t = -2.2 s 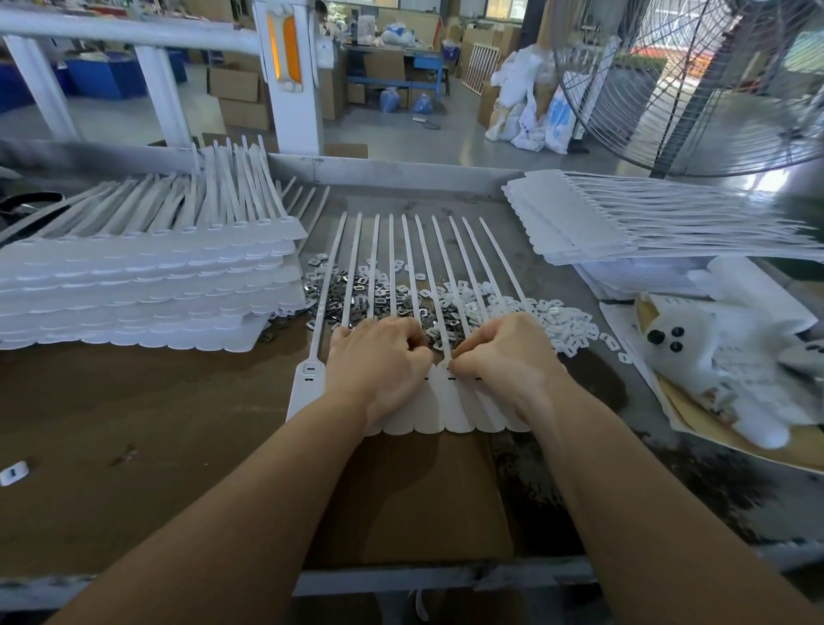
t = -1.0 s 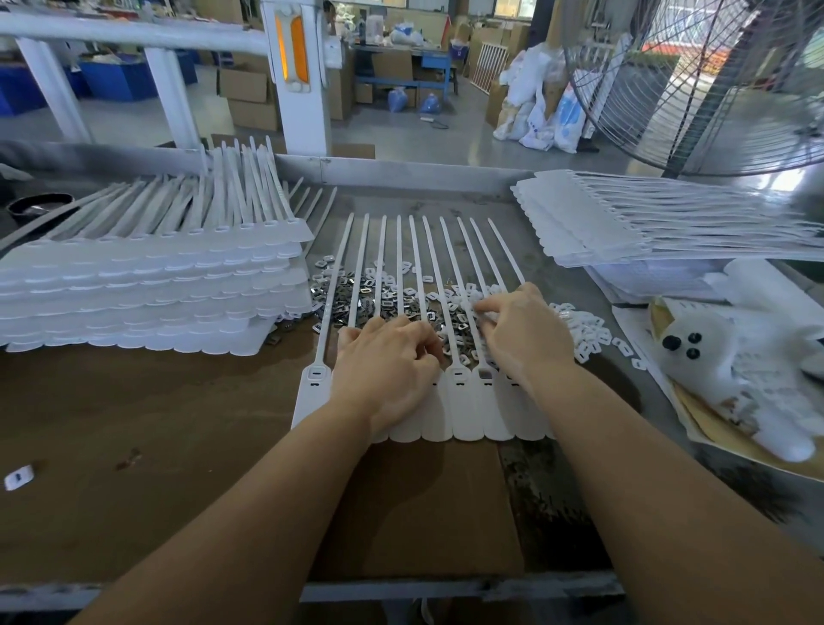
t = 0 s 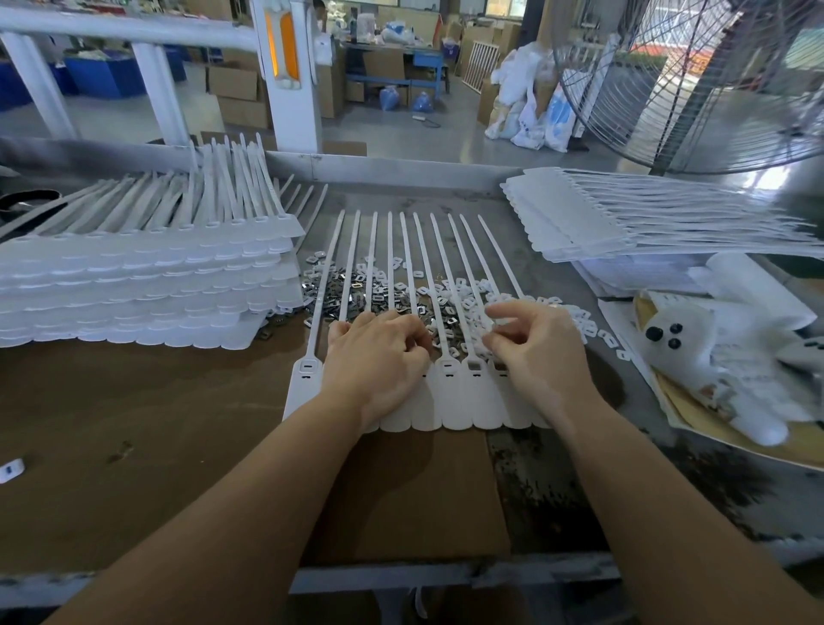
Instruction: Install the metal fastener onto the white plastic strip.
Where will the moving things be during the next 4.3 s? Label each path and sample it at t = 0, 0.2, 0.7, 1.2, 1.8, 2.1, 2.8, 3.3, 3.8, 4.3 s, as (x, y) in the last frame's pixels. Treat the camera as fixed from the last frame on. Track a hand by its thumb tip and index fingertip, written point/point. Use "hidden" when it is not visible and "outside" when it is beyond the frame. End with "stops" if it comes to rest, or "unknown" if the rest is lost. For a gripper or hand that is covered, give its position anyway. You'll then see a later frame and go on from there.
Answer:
small white fastener cap: (491, 321) (478, 332) (472, 359) stops
small white fastener cap: hidden hidden hidden hidden hidden hidden (473, 307) (500, 339) (504, 360) (501, 362)
right hand: (486, 329)/(479, 310) (485, 334)/(469, 328) (469, 352)/(461, 349) (470, 358)/(459, 356) (470, 355)/(472, 346) (487, 311)/(476, 299) (477, 303)/(466, 310) (497, 340)/(493, 341) (503, 356)/(502, 358) (494, 360)/(503, 357)

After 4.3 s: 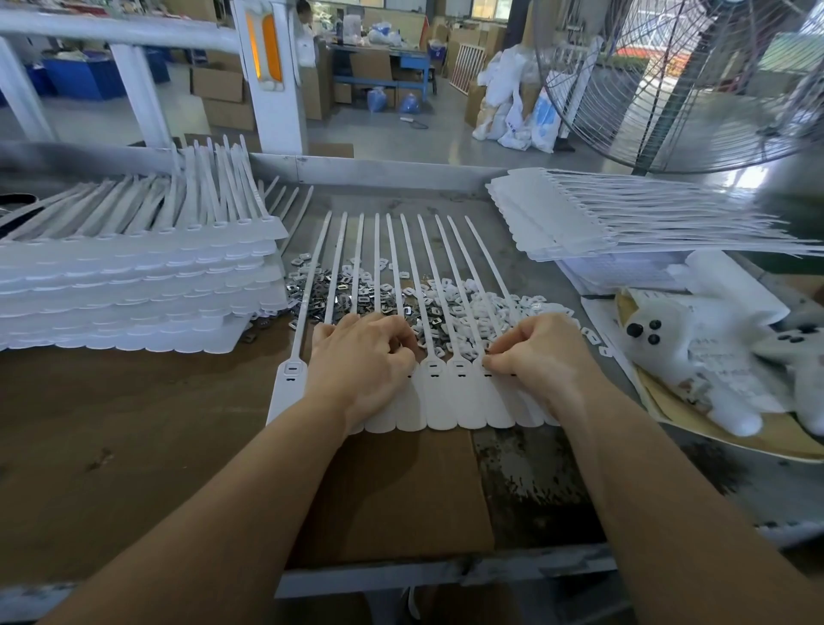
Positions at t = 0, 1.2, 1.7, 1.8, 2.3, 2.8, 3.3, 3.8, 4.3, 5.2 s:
small white fastener cap: hidden hidden hidden hidden (481, 322) (508, 342) (506, 358) stops
right hand: (478, 359)/(487, 356) (494, 321)/(479, 308) (488, 316)/(476, 308) (489, 318)/(474, 309) (484, 320)/(481, 317) (511, 341)/(503, 341) (504, 356)/(497, 356) (496, 364)/(501, 356) (511, 321)/(493, 307) (516, 325)/(495, 315)

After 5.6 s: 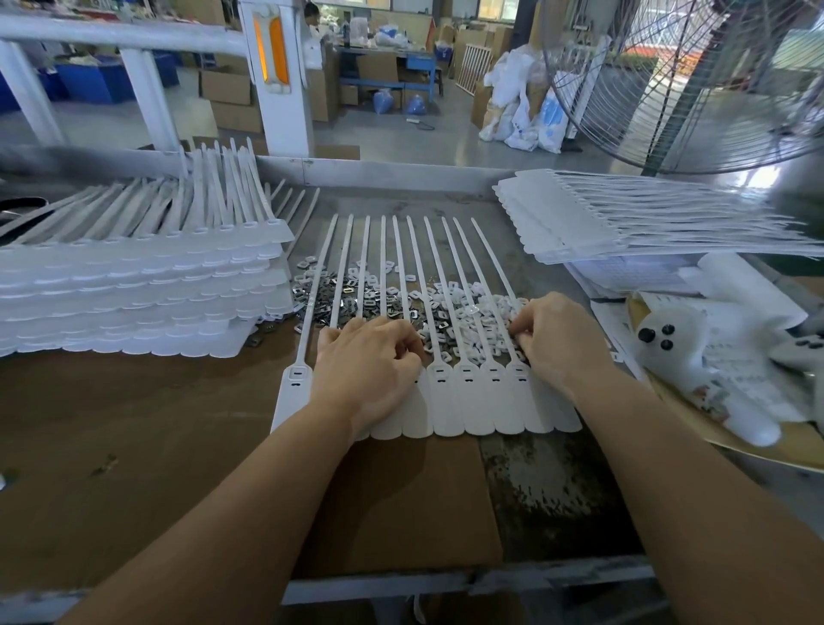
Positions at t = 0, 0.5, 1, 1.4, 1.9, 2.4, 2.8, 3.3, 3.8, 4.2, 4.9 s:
small white fastener cap: hidden hidden (516, 332) (527, 322) (542, 342) (543, 356) (546, 359) (546, 365) stops
right hand: (527, 329)/(508, 330) (515, 342)/(506, 337) (510, 328)/(504, 324) (530, 316)/(522, 313) (549, 342)/(537, 340) (545, 354)/(538, 347) (550, 360)/(544, 357) (551, 370)/(546, 363) (549, 370)/(545, 364) (547, 376)/(544, 365) (498, 339)/(508, 334)

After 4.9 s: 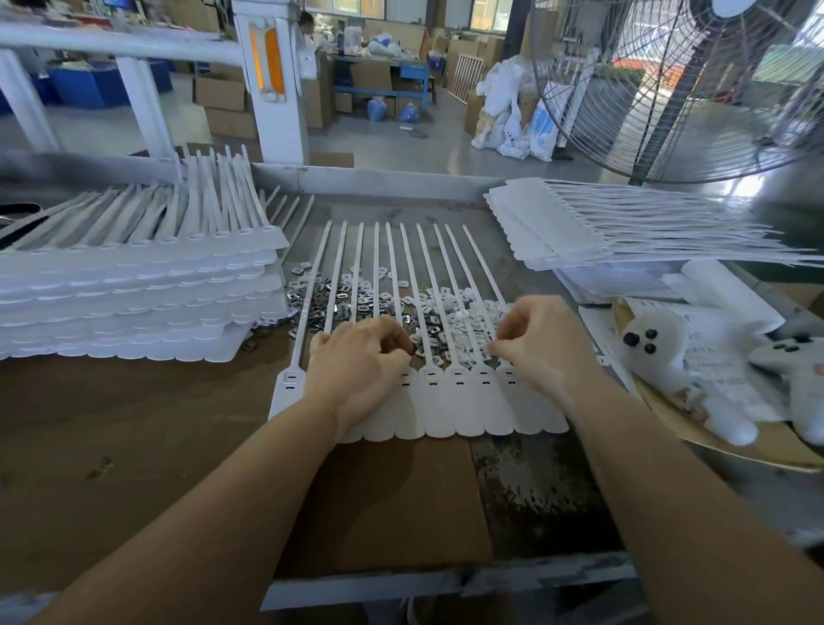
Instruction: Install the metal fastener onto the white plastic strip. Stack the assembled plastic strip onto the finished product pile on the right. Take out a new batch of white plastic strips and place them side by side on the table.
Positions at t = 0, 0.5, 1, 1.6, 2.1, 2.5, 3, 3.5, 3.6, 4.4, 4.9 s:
sheet of white plastic strips: (148, 247) (148, 247) (133, 247) (138, 245) (202, 273) (295, 318) (374, 323) (411, 357) (411, 357) (405, 359) (403, 368)
left hand: (401, 349)/(414, 351) (313, 270)/(330, 270) (219, 274)/(228, 224) (195, 243)/(221, 203) (298, 269)/(334, 230) (368, 341)/(394, 322) (362, 343)/(399, 279) (405, 389)/(437, 328) (433, 398)/(434, 329) (440, 398)/(415, 331) (324, 315)/(334, 312)
right hand: (486, 343)/(496, 339) (411, 339)/(412, 339) (407, 339)/(410, 339) (407, 339)/(410, 340) (422, 314)/(415, 314) (430, 280)/(418, 303) (496, 329)/(492, 307) (534, 371)/(530, 338) (527, 367)/(528, 343) (425, 326)/(419, 321) (426, 331)/(425, 328)

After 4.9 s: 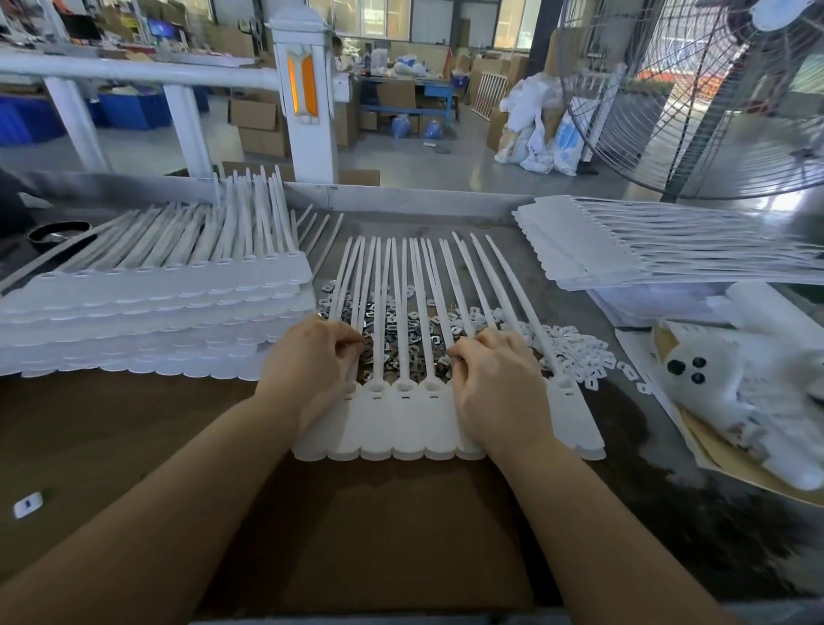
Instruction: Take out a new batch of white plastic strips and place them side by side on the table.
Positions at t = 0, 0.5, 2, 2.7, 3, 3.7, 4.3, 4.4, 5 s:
small metal fastener: (362, 341) hidden (318, 391) stops
small metal fastener: hidden hidden hidden hidden (367, 344) (371, 349) (363, 363) (355, 373) (347, 390)
left hand: (355, 334)/(365, 330) (364, 338)/(365, 334) (322, 365)/(327, 369) (361, 337)/(371, 334) (363, 338)/(370, 339) (366, 336)/(370, 334) (360, 362)/(371, 361) (358, 368)/(366, 366) (354, 380)/(361, 383)

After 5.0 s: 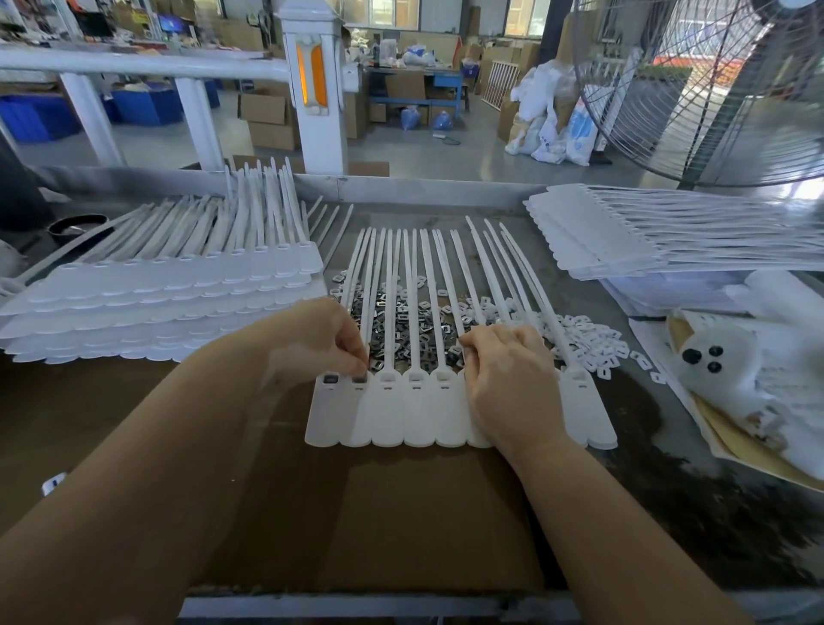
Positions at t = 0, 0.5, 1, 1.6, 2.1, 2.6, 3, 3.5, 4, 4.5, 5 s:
small metal fastener: hidden hidden hidden hidden hidden hidden hidden (379, 323) (401, 346) (402, 358) (432, 354)
left hand: (366, 368)/(374, 371) (380, 336)/(381, 341) (369, 319)/(381, 317) (379, 374)/(394, 329) (368, 373)/(388, 341) (376, 332)/(385, 328) (367, 334)/(376, 323) (373, 313)/(378, 311) (401, 350)/(414, 329) (401, 359)/(410, 356) (433, 352)/(429, 360)
right hand: (471, 345)/(466, 348) (473, 347)/(467, 348) (472, 349)/(466, 349) (475, 352)/(469, 347) (475, 353)/(469, 346) (474, 353)/(468, 346) (474, 352)/(468, 345) (475, 354)/(469, 347) (473, 352)/(467, 344) (473, 352)/(468, 343) (451, 348)/(444, 345)

